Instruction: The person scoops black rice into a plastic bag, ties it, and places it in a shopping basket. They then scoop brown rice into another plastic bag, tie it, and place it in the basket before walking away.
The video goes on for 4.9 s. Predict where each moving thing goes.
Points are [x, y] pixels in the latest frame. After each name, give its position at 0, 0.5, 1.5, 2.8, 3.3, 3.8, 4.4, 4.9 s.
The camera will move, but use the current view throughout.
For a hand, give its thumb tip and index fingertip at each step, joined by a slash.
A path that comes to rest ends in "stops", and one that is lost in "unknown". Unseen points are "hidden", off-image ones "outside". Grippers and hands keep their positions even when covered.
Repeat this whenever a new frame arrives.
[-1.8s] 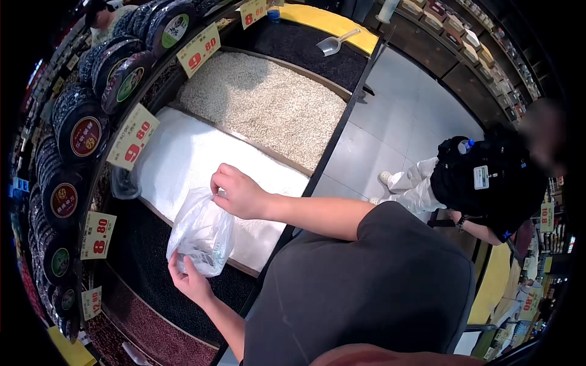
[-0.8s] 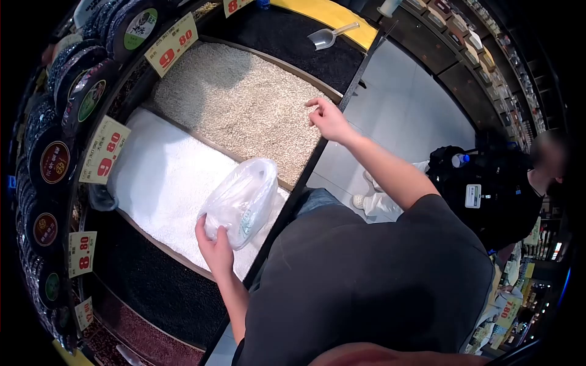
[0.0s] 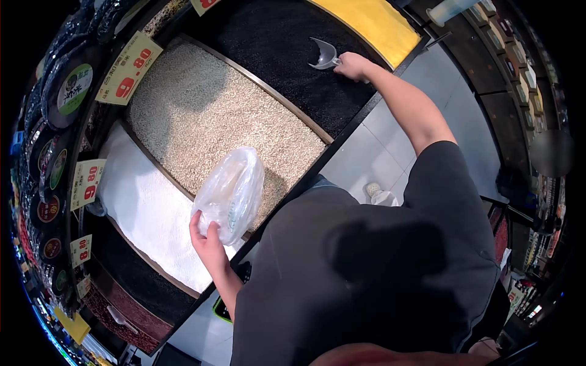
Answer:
clear plastic bag: [229, 195] [234, 178] [282, 48] [291, 55] stops
clear plastic scoop: [327, 57] [328, 60] [348, 26] [330, 42] [326, 41] stops
left hand: [213, 223]/[200, 210] [220, 210]/[200, 190] [291, 69]/[242, 50] [302, 75]/[259, 59] [301, 77]/[257, 61] stops
right hand: [336, 73]/[344, 72] [339, 77]/[345, 77] [363, 50]/[366, 49] [355, 47]/[356, 43] [354, 44]/[354, 38] [354, 40]/[355, 36] [354, 38]/[356, 34] [354, 34]/[355, 31]

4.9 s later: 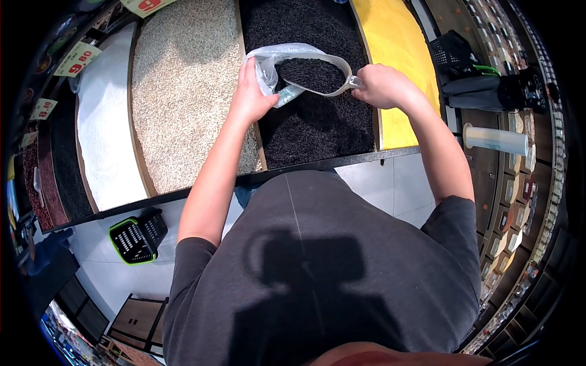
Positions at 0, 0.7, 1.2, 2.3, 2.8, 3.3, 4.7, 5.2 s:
clear plastic scoop: [318, 75] [314, 70] [312, 69] [311, 64] [361, 60] [343, 92] [348, 80] [348, 80]
right hand: [360, 92]/[366, 90] [361, 87]/[368, 85] [363, 85]/[369, 82] [365, 68]/[364, 69] [387, 95]/[396, 86] [372, 110]/[368, 104] [347, 85]/[353, 78] unknown

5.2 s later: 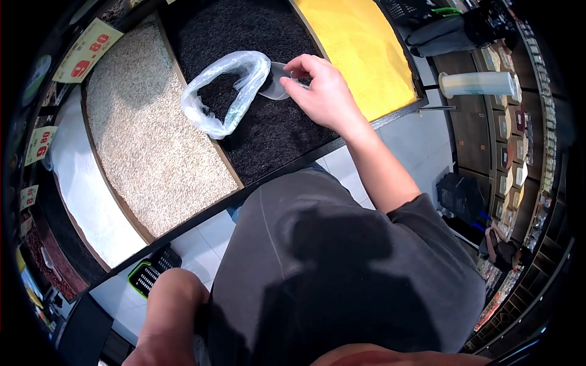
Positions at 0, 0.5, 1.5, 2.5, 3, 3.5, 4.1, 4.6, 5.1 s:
clear plastic bag: [224, 93] [224, 93] [223, 94] [221, 90] [222, 89] [218, 85] [227, 96] [237, 113] [233, 102]

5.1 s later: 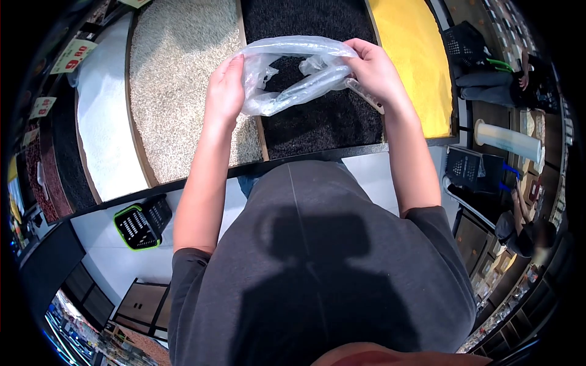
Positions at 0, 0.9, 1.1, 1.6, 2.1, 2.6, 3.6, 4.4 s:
clear plastic bag: [293, 74] [296, 59] [297, 60] [308, 56] [307, 78] [308, 84] [300, 81] [290, 67]
left hand: [237, 55]/[253, 56] [234, 37]/[244, 32] [234, 39]/[239, 34] [234, 36]/[228, 26] [252, 67]/[244, 66] [262, 80]/[261, 76] [237, 75]/[246, 72] [206, 67]/[219, 60]
right hand: [340, 56]/[335, 53] [361, 30]/[352, 27] [362, 32]/[355, 32] [379, 32]/[371, 32] [363, 54]/[357, 53] [356, 61]/[355, 59] [357, 51]/[349, 50] [362, 28]/[354, 26]

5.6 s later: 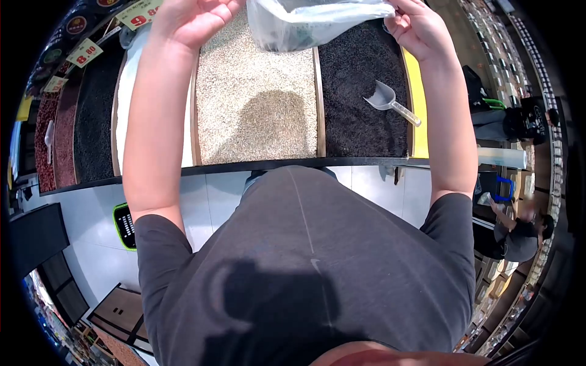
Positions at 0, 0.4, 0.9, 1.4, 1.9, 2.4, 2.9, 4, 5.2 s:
clear plastic bag: [307, 22] [293, 7] [296, 10] [302, 73] [302, 91] [298, 90] [308, 96] [295, 103] [294, 109]
left hand: outside outside outside [236, 45]/[238, 32] [233, 69]/[231, 56] [244, 63]/[241, 48] [246, 94]/[245, 94] [235, 98]/[243, 96] [241, 110]/[231, 101]
right hand: outside outside outside/[376, 0] [366, 62]/[367, 63] [355, 84]/[364, 79] [341, 85]/[345, 84] [346, 65]/[347, 76] [361, 89]/[356, 83] [346, 90]/[345, 91]

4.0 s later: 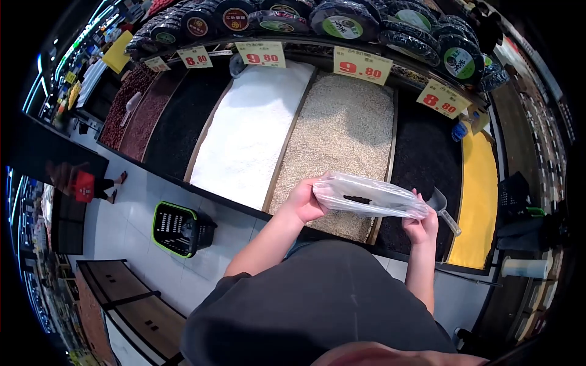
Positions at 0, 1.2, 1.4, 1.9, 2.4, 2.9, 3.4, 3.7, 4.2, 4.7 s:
clear plastic bag: [368, 196] [366, 201] [365, 200] [370, 201] [367, 199] [367, 197] [365, 205] stops
left hand: [324, 175]/[331, 176] [326, 187]/[319, 176] [320, 188]/[317, 181] [328, 185]/[339, 184] [319, 173]/[328, 174] [324, 187]/[325, 172] [329, 190]/[326, 188] [329, 196]/[331, 191] [336, 201]/[339, 179] [315, 189]/[334, 179]
right hand: [421, 196]/[418, 191] [410, 196]/[409, 197] [412, 194]/[410, 195] [413, 196]/[405, 189] [422, 191]/[413, 186] [401, 201]/[407, 190] [405, 205]/[405, 201] [405, 204]/[407, 201] [402, 199]/[397, 198] [412, 199]/[403, 195]

